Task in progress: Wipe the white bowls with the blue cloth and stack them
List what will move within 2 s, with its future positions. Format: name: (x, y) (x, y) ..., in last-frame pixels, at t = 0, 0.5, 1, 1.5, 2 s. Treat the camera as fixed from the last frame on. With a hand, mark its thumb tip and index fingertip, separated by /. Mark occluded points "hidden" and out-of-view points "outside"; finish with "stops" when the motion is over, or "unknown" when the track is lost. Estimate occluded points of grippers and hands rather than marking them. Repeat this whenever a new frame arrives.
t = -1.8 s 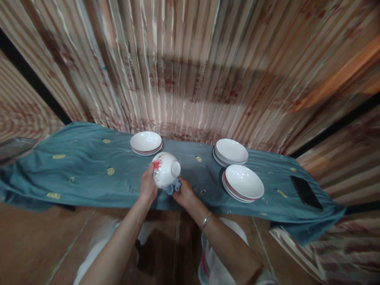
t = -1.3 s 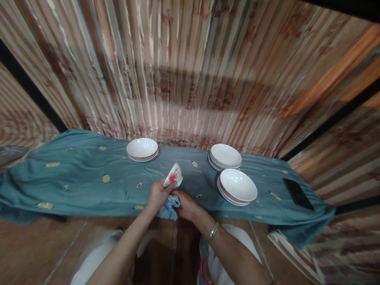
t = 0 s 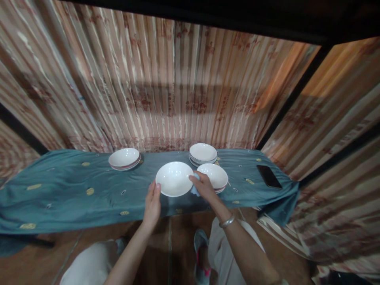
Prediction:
white bowl with red flowers: (175, 179) (205, 168) (212, 172) stops
light blue cloth: (195, 189) (226, 169) (230, 173) stops
left hand: (159, 183)/(161, 179) (190, 171)/(191, 167) (201, 174)/(199, 170) (202, 175)/(199, 170) (205, 176)/(195, 168)
right hand: (190, 176)/(187, 179) (220, 165)/(216, 166) (227, 171)/(223, 169) (226, 173)/(225, 175) (235, 167)/(232, 164)

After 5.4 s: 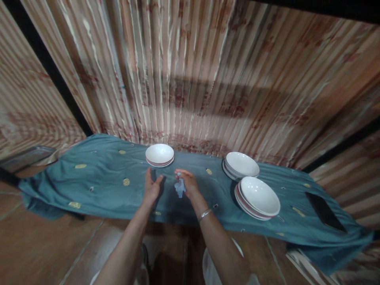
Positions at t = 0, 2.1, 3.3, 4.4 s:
white bowl with red flowers: (160, 154) (184, 182) stops
light blue cloth: (179, 186) (202, 197) (181, 187) (190, 173)
left hand: (162, 174)/(151, 165) (172, 188)/(167, 183) (172, 187)/(169, 183) (173, 186)/(171, 180)
right hand: (178, 173)/(176, 171) (198, 186)/(196, 182) (182, 193)/(176, 194) (190, 183)/(189, 187)

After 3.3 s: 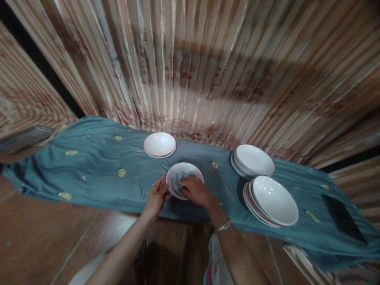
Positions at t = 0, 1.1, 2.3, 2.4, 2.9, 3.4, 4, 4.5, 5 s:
light blue cloth: (181, 181) (192, 166) (189, 172) (188, 178) (176, 183) (173, 168) (188, 166) (196, 171) (198, 179)
right hand: (182, 188)/(175, 188) (191, 178)/(191, 181) (189, 183)/(189, 188) (189, 185)/(189, 192) (175, 190)/(172, 195) (172, 181)/(164, 174) (189, 173)/(186, 168) (198, 180)/(196, 181) (193, 191)/(194, 197)

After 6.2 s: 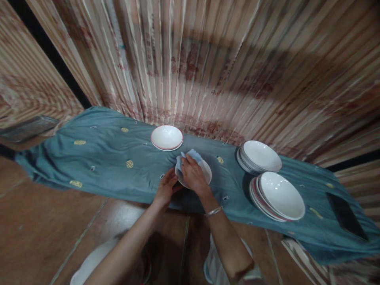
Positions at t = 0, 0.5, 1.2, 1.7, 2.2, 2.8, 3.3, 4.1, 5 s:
light blue cloth: (188, 160) (200, 162) (184, 177) (196, 167) (192, 185) (180, 171) (197, 160) (187, 182) (220, 168)
left hand: (180, 175)/(177, 169) (180, 176)/(177, 169) (181, 177)/(179, 169) (181, 176)/(180, 169) (182, 177)/(180, 169) (177, 171)/(180, 168) (182, 176)/(180, 169) (182, 177)/(180, 169) (201, 189)/(207, 191)
right hand: (183, 165)/(179, 160) (195, 172)/(193, 173) (184, 177)/(181, 180) (193, 176)/(191, 179) (189, 180)/(193, 190) (181, 174)/(174, 169) (191, 170)/(188, 166) (186, 187)/(184, 187) (220, 166)/(216, 165)

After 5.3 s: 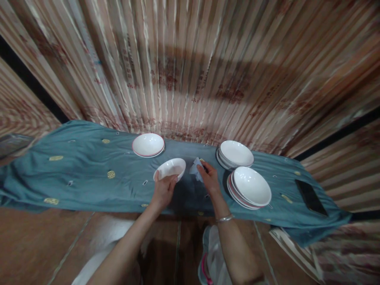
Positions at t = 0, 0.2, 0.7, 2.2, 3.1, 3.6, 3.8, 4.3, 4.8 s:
white bowl with red flowers: (170, 170) (176, 170) (177, 174) (173, 174) (168, 177) (164, 174) (163, 174) (172, 173) (172, 176)
light blue cloth: (196, 169) (197, 165) (177, 164) (188, 173) (183, 172) (170, 181) (168, 179) (171, 172) (174, 166)
left hand: (179, 179)/(180, 179) (170, 168)/(171, 171) (164, 170)/(168, 170) (162, 169)/(167, 169) (156, 172)/(165, 166) (152, 172)/(160, 166) (153, 170)/(160, 169) (156, 173)/(162, 172) (165, 173)/(170, 176)
right hand: (197, 165)/(196, 163) (199, 161)/(199, 157) (164, 183)/(161, 168) (188, 166)/(185, 161) (180, 178)/(185, 167) (162, 198)/(166, 180) (163, 198)/(160, 181) (164, 194)/(156, 182) (169, 182)/(164, 169)

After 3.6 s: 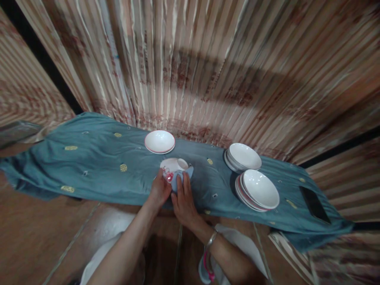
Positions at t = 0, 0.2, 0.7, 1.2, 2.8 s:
white bowl with red flowers: (175, 170) (174, 170) (183, 170) stops
light blue cloth: (182, 177) (180, 176) (183, 169) (187, 163) hidden
left hand: (164, 168)/(171, 162) (165, 166)/(172, 165) (167, 168)/(174, 168) (177, 170)/(182, 173) (169, 168)/(176, 170)
right hand: (173, 194)/(178, 176) (174, 193)/(172, 177) (175, 189)/(169, 177) (182, 178)/(177, 166) unknown

